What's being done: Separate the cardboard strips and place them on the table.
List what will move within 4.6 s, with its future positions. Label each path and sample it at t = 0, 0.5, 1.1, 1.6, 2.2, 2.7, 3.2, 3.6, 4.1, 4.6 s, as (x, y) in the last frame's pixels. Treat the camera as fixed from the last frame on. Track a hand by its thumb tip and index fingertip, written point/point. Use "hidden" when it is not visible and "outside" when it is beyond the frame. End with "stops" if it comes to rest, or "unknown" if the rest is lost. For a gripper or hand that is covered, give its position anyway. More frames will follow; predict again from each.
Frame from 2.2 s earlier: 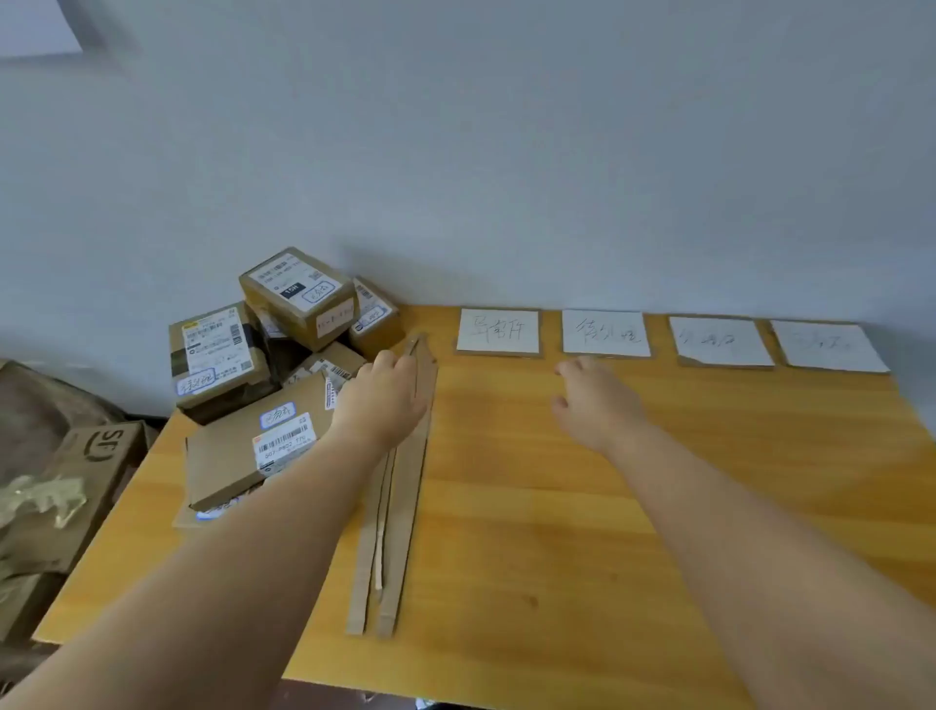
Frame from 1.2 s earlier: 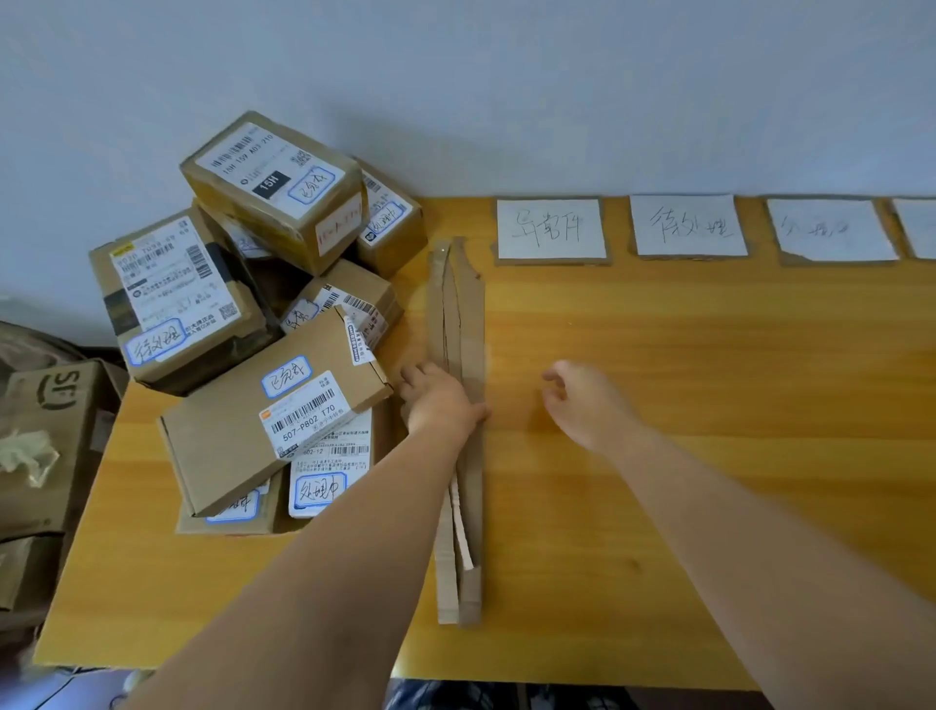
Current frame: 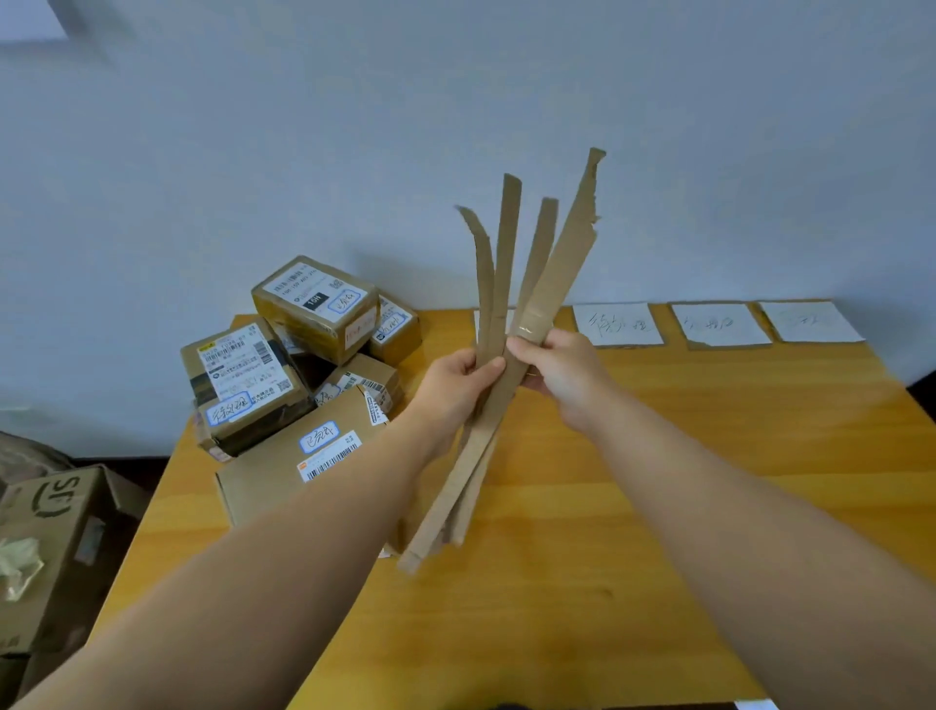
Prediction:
narrow cardboard strip: (496, 344) (488, 393) (506, 423) (477, 385) (463, 479) (470, 482) (471, 475) (473, 472) (529, 447) (529, 447)
cardboard strip with bent tip: (483, 359) (483, 419) (525, 448) (559, 412) (562, 480) (565, 477) (561, 483) (564, 484) (601, 457) (668, 454)
straight cardboard strip: (522, 315) (545, 351) (539, 409) (574, 403) (571, 465) (576, 463) (574, 470) (582, 465) (617, 427) (720, 417)
wide cardboard strip with torn end: (513, 366) (552, 376) (564, 403) (575, 404) (577, 459) (582, 463) (578, 470) (588, 468) (628, 441) (740, 429)
left hand: (501, 358)/(509, 363) (506, 353)/(505, 353) (532, 372)/(517, 371) (472, 370)/(486, 375) (464, 456)/(460, 445) (480, 484)/(459, 419) (477, 500)/(470, 423) (490, 479)/(478, 416) (624, 424)/(623, 437) (658, 408)/(662, 418)
right hand: (509, 341)/(501, 336) (548, 346)/(539, 338) (530, 354)/(523, 349) (559, 361)/(549, 362) (555, 411)/(548, 410) (560, 417)/(554, 411) (554, 422)/(549, 417) (565, 419)/(559, 418) (603, 388)/(596, 390) (688, 380)/(689, 381)

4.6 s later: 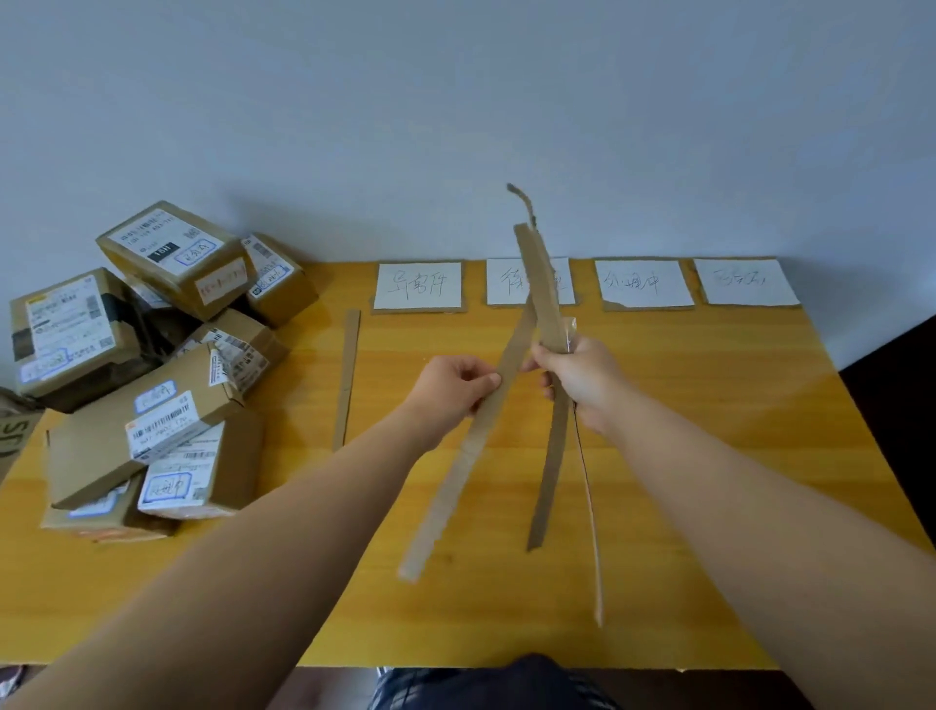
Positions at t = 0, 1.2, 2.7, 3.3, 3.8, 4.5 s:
straight cardboard strip: (560, 388) (558, 416) (567, 425) (568, 320) (637, 361) (651, 419)
wide cardboard strip with torn end: (575, 403) (569, 434) (581, 439) (594, 351) (761, 391) (781, 413)
left hand: (496, 376)/(499, 387) (470, 401)/(467, 398) (499, 443)/(490, 381) (572, 325)/(583, 331) (624, 326)/(624, 332) (631, 394)/(630, 396)
right hand: (533, 347)/(530, 348) (542, 367)/(537, 359) (556, 378)/(556, 377) (581, 274)/(558, 287) (739, 277)/(713, 308) (765, 342)/(757, 345)

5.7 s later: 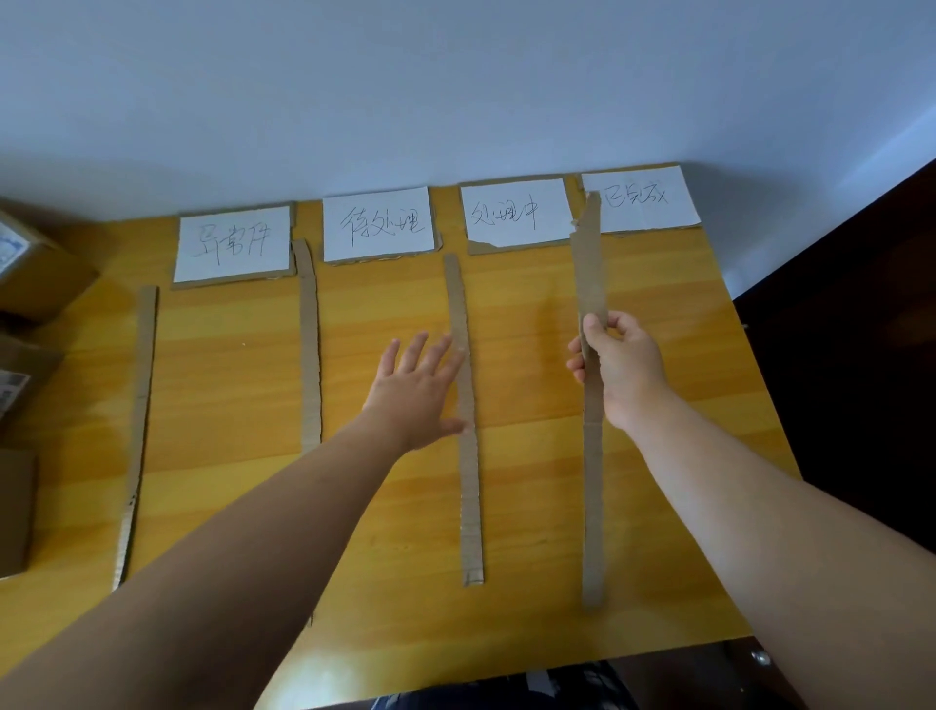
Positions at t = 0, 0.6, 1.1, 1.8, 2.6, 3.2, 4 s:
wide cardboard strip with torn end: (594, 395) (594, 423) (613, 405) (691, 374) (637, 396) (632, 399) (626, 402)
left hand: (473, 418)/(461, 340) (480, 429)/(470, 338) (544, 354)/(528, 323) (668, 310)/(660, 326) (567, 314)/(561, 324) (555, 328)/(552, 339) (554, 341)/(549, 353)
right hand: (586, 316)/(581, 323) (580, 336)/(576, 339) (609, 342)/(598, 324) (670, 328)/(661, 331) (633, 343)/(628, 349) (628, 349)/(629, 347) (620, 411)/(604, 334)

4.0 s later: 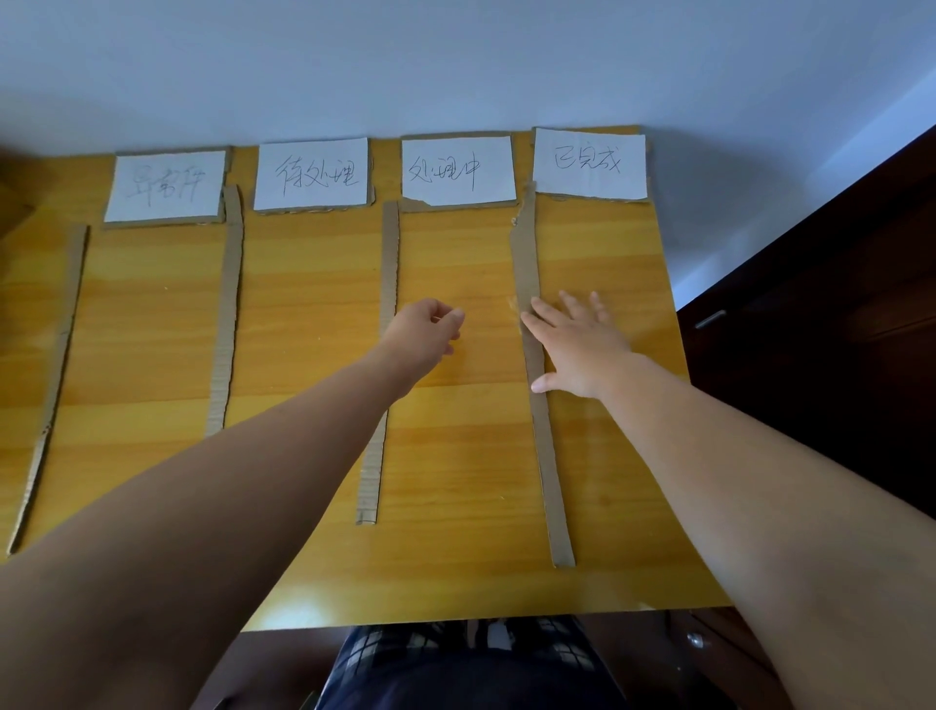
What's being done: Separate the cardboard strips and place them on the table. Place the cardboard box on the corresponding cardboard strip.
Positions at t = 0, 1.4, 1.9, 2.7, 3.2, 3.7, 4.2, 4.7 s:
left hand: (458, 304)/(458, 317) outside outside outside outside outside outside outside
right hand: (530, 382)/(525, 303) outside/(28, 318) outside outside outside outside outside outside/(69, 273)

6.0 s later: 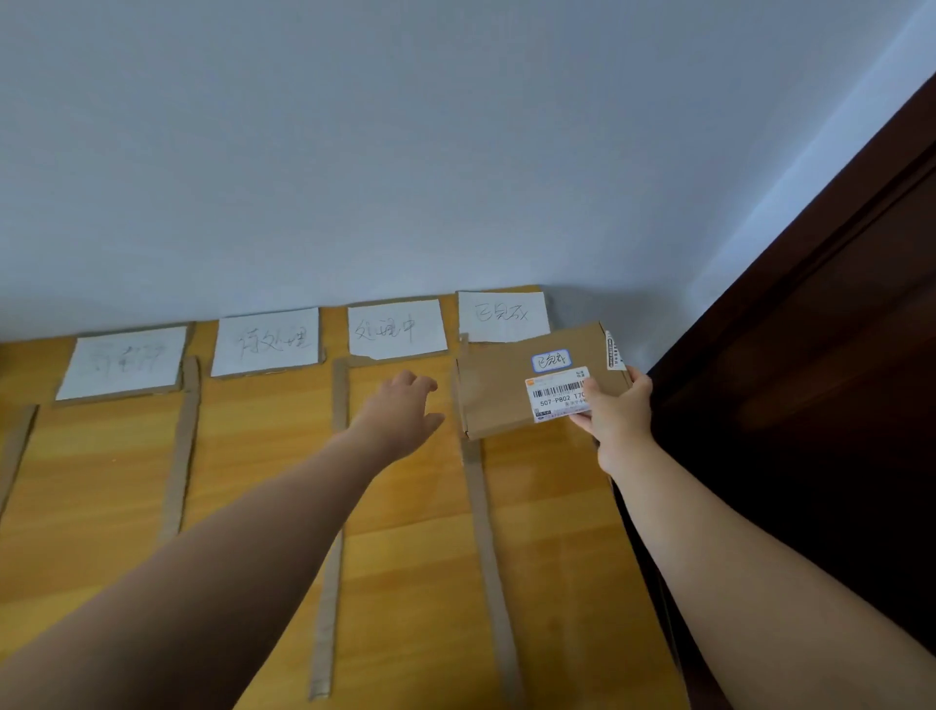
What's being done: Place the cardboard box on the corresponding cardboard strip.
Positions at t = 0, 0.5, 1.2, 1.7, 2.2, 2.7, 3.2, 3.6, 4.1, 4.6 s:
left hand: (443, 410)/(433, 377) (477, 449)/(465, 382) (489, 435)/(463, 376) (463, 406)/(443, 352) (210, 439)/(204, 391) outside outside outside outside outside
right hand: (587, 386)/(613, 366) (586, 390)/(606, 377) (573, 377)/(601, 379) (566, 361)/(578, 338) (344, 384)/(350, 362) outside outside outside outside outside

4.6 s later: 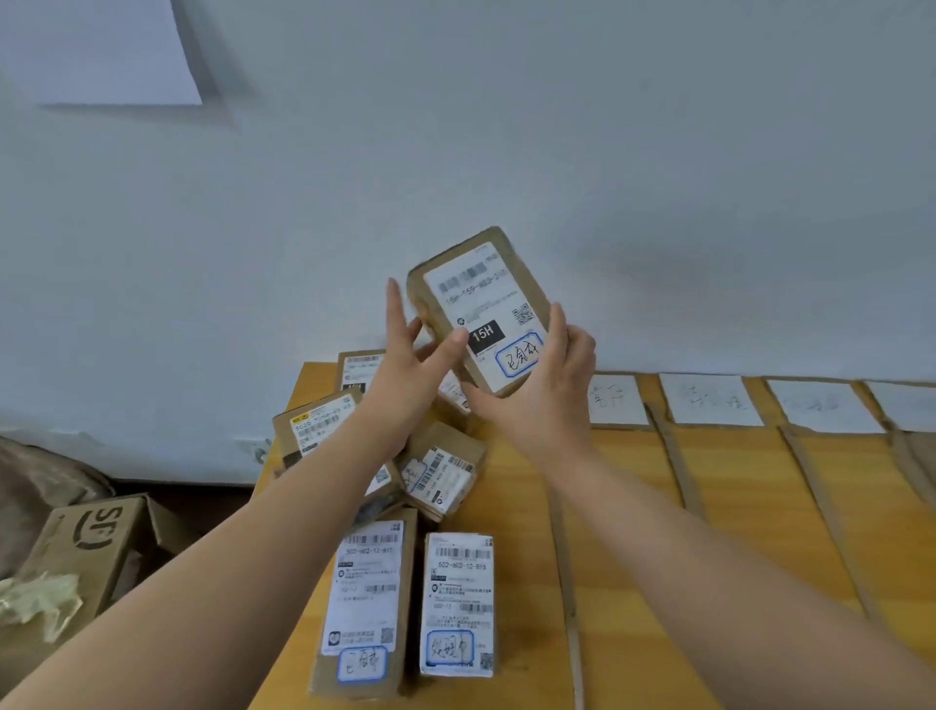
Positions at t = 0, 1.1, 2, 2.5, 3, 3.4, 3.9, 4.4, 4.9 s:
taped cardboard box with 15H label: (483, 310) (550, 298) (774, 413) outside outside outside outside outside outside
left hand: (464, 327)/(392, 280) (502, 319)/(497, 289) (706, 397)/(674, 378) outside/(925, 492) outside outside outside outside outside
right hand: (459, 384)/(556, 302) (644, 309)/(630, 312) (862, 431)/(849, 433) outside outside outside outside outside outside

